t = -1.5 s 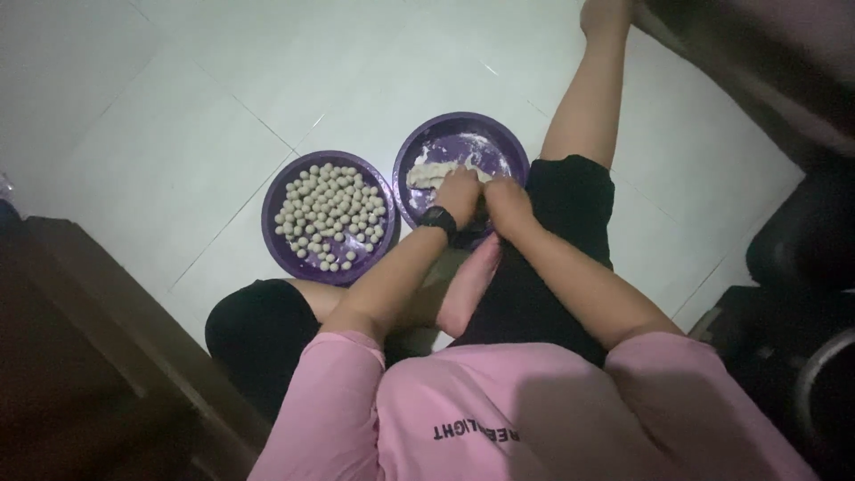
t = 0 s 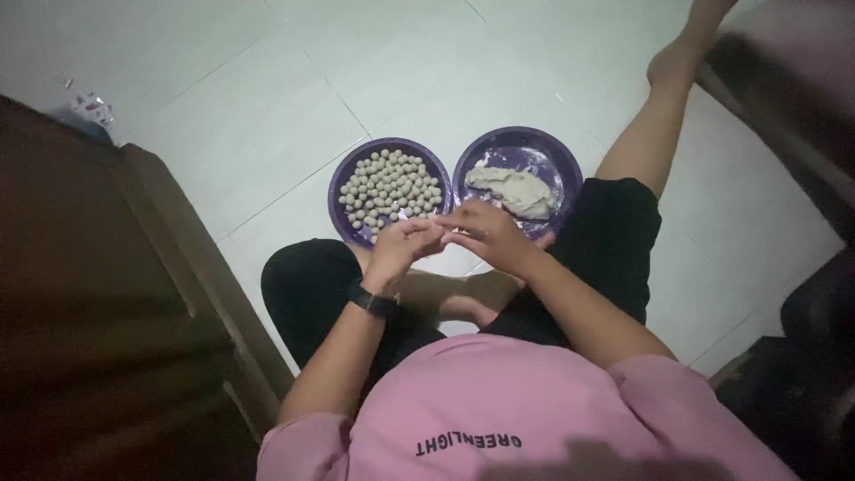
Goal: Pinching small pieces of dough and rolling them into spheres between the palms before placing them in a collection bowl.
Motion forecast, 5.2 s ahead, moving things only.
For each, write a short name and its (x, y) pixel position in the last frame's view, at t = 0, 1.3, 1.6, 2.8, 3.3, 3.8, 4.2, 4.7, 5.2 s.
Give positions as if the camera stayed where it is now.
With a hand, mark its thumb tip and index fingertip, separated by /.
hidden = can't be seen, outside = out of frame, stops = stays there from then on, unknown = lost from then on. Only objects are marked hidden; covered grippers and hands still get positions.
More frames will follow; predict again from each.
left hand: (440, 233)/(436, 229) (409, 172)/(400, 147) (414, 178)/(410, 140) (415, 184)/(404, 148) (429, 177)/(422, 148) (428, 180)/(419, 146) (417, 175)/(402, 133) (391, 156)/(380, 126) (353, 172)/(368, 121)
right hand: (446, 243)/(438, 221) (425, 162)/(430, 108) (425, 147)/(424, 108) (452, 178)/(434, 118) (442, 176)/(444, 115) (451, 164)/(439, 114) (450, 156)/(437, 107) (453, 171)/(425, 114) (467, 163)/(444, 105)

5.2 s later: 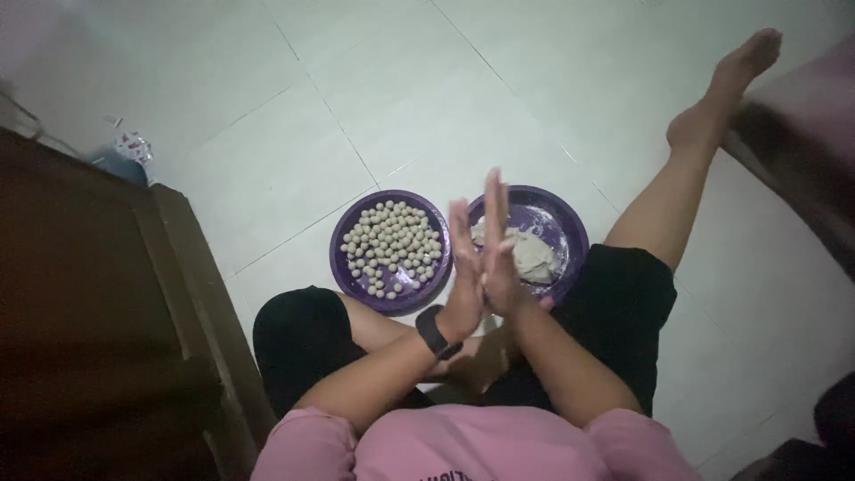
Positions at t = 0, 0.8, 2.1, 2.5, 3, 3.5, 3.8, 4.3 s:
small dough ball: hidden (471, 283) (471, 279) (479, 277) (461, 285) (466, 275) (452, 280) (473, 274)
left hand: (388, 238)/(406, 187) (426, 255)/(433, 205) (411, 266)/(414, 191) (428, 276)/(430, 201) (426, 278)/(424, 196) (420, 280)/(421, 194) (410, 271)/(416, 192) (424, 273)/(437, 200)
right hand: (505, 243)/(483, 180) (516, 269)/(489, 183) (493, 269)/(483, 189) (508, 254)/(491, 180) (501, 284)/(473, 197) (491, 265)/(471, 189) (505, 287)/(473, 190) (507, 264)/(484, 177)

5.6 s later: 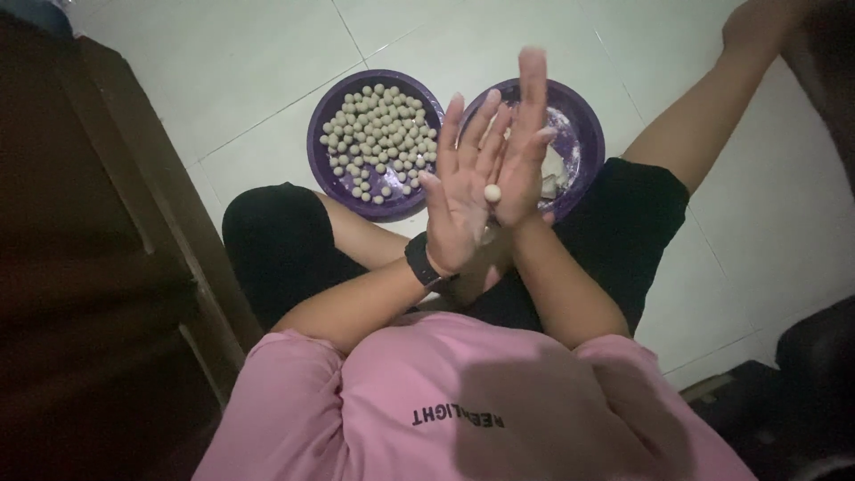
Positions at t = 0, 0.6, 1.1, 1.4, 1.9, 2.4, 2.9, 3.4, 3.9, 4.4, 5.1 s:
small dough ball: (492, 192) (467, 199) (484, 188) (477, 190) (498, 180) (492, 178) (487, 176) (481, 190) hidden hidden hidden
left hand: (424, 174)/(458, 100) (466, 169)/(442, 84) (400, 129)/(437, 74) (389, 130)/(441, 66) (425, 150)/(473, 73) (482, 169)/(481, 91) (433, 151)/(452, 76) (461, 174)/(482, 103) (433, 147)/(440, 107) (436, 124)/(448, 104) (340, 81)/(335, 77)
right hand: (556, 141)/(541, 62) (507, 166)/(495, 82) (508, 158)/(497, 78) (501, 173)/(487, 89) (542, 153)/(520, 55) (510, 199)/(495, 85) (492, 163)/(498, 78) (502, 180)/(488, 109) (463, 207)/(455, 143) (446, 124)/(445, 81) (495, 81)/(496, 75)

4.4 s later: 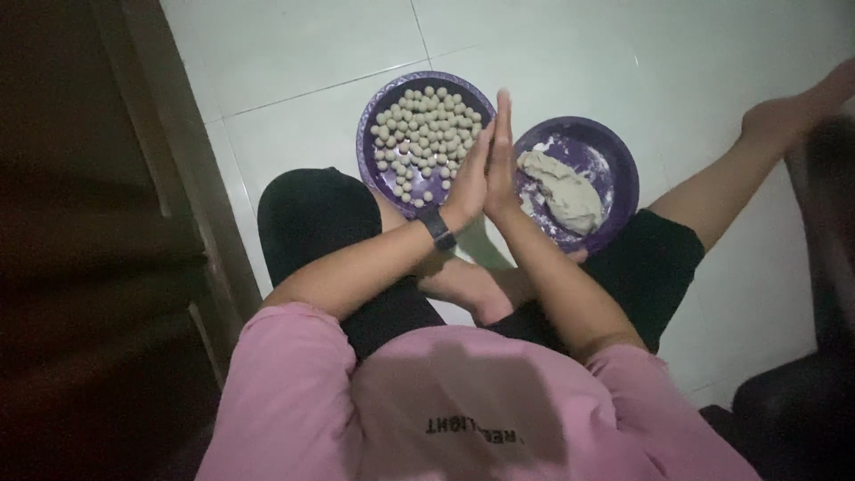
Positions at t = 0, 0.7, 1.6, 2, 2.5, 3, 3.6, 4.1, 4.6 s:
small dough ball: hidden hidden hidden hidden (576, 192) (568, 189) (507, 152) (511, 157) (518, 150)
left hand: (487, 132)/(495, 114) (398, 69)/(390, 64) (587, 193)/(580, 189) (574, 195)/(564, 199) (570, 194)/(567, 191) (562, 195)/(563, 179) (500, 168)/(502, 119) (504, 168)/(498, 101) (495, 151)/(501, 111)
right hand: (499, 134)/(503, 91) (547, 101)/(549, 94) (583, 209)/(593, 200) (583, 211)/(584, 209) (579, 199)/(583, 193) (568, 201)/(581, 189) (509, 192)/(516, 159) (510, 167)/(517, 138) (514, 154)/(515, 143)

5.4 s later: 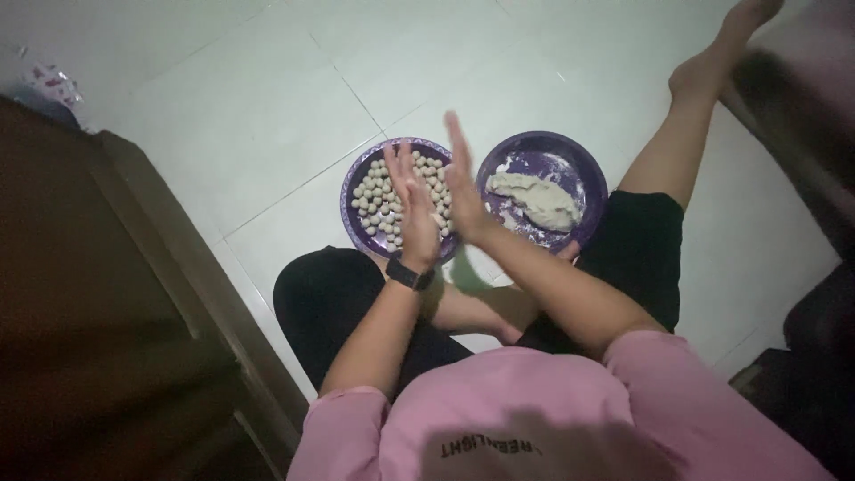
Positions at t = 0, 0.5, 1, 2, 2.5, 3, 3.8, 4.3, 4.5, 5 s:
small dough ball: (438, 220) (438, 228) (437, 236) (446, 220) (446, 234) (456, 232) (459, 219) (449, 224) stops
left hand: (403, 182)/(384, 148) (399, 206)/(382, 150) (396, 226)/(385, 166) (409, 228)/(406, 162) (399, 231)/(396, 160) (405, 230)/(413, 166) (412, 225)/(409, 160) (410, 229)/(400, 161) (419, 225)/(401, 159) (417, 230)/(403, 159)
right hand: (448, 171)/(444, 121) (447, 174)/(432, 132) (471, 157)/(453, 110) (474, 175)/(461, 117) (464, 204)/(444, 147) (473, 196)/(454, 146) (474, 178)/(455, 131) (458, 207)/(439, 159) (460, 201)/(440, 155) (462, 178)/(445, 127)

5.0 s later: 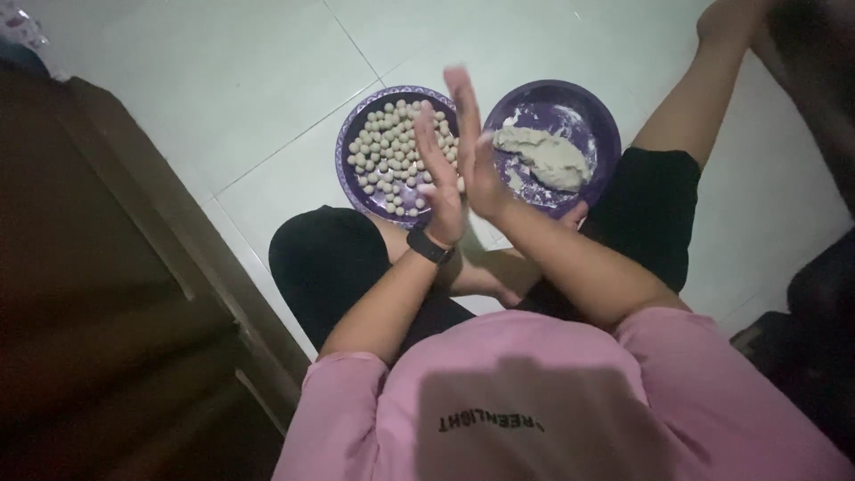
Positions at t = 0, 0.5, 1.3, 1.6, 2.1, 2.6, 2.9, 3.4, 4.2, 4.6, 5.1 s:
small dough ball: (461, 184) (451, 203) (452, 197) (449, 199) (462, 187) (461, 187) (465, 181) (457, 190) (453, 196) (451, 199) (452, 171)
left hand: (424, 195)/(407, 115) (403, 198)/(393, 116) (399, 194)/(397, 117) (404, 200)/(397, 113) (413, 208)/(409, 116) (418, 200)/(419, 123) (428, 200)/(419, 118) (414, 189)/(416, 112) (412, 193)/(408, 115) (408, 199)/(397, 113) (418, 190)/(415, 103)
right hand: (475, 137)/(457, 78) (459, 165)/(440, 111) (482, 156)/(453, 101) (486, 152)/(456, 95) (493, 133)/(453, 68) (485, 133)/(456, 72) (484, 119)/(461, 63) (480, 142)/(463, 91) (486, 135)/(467, 76) (460, 185)/(446, 115) (468, 151)/(444, 97)

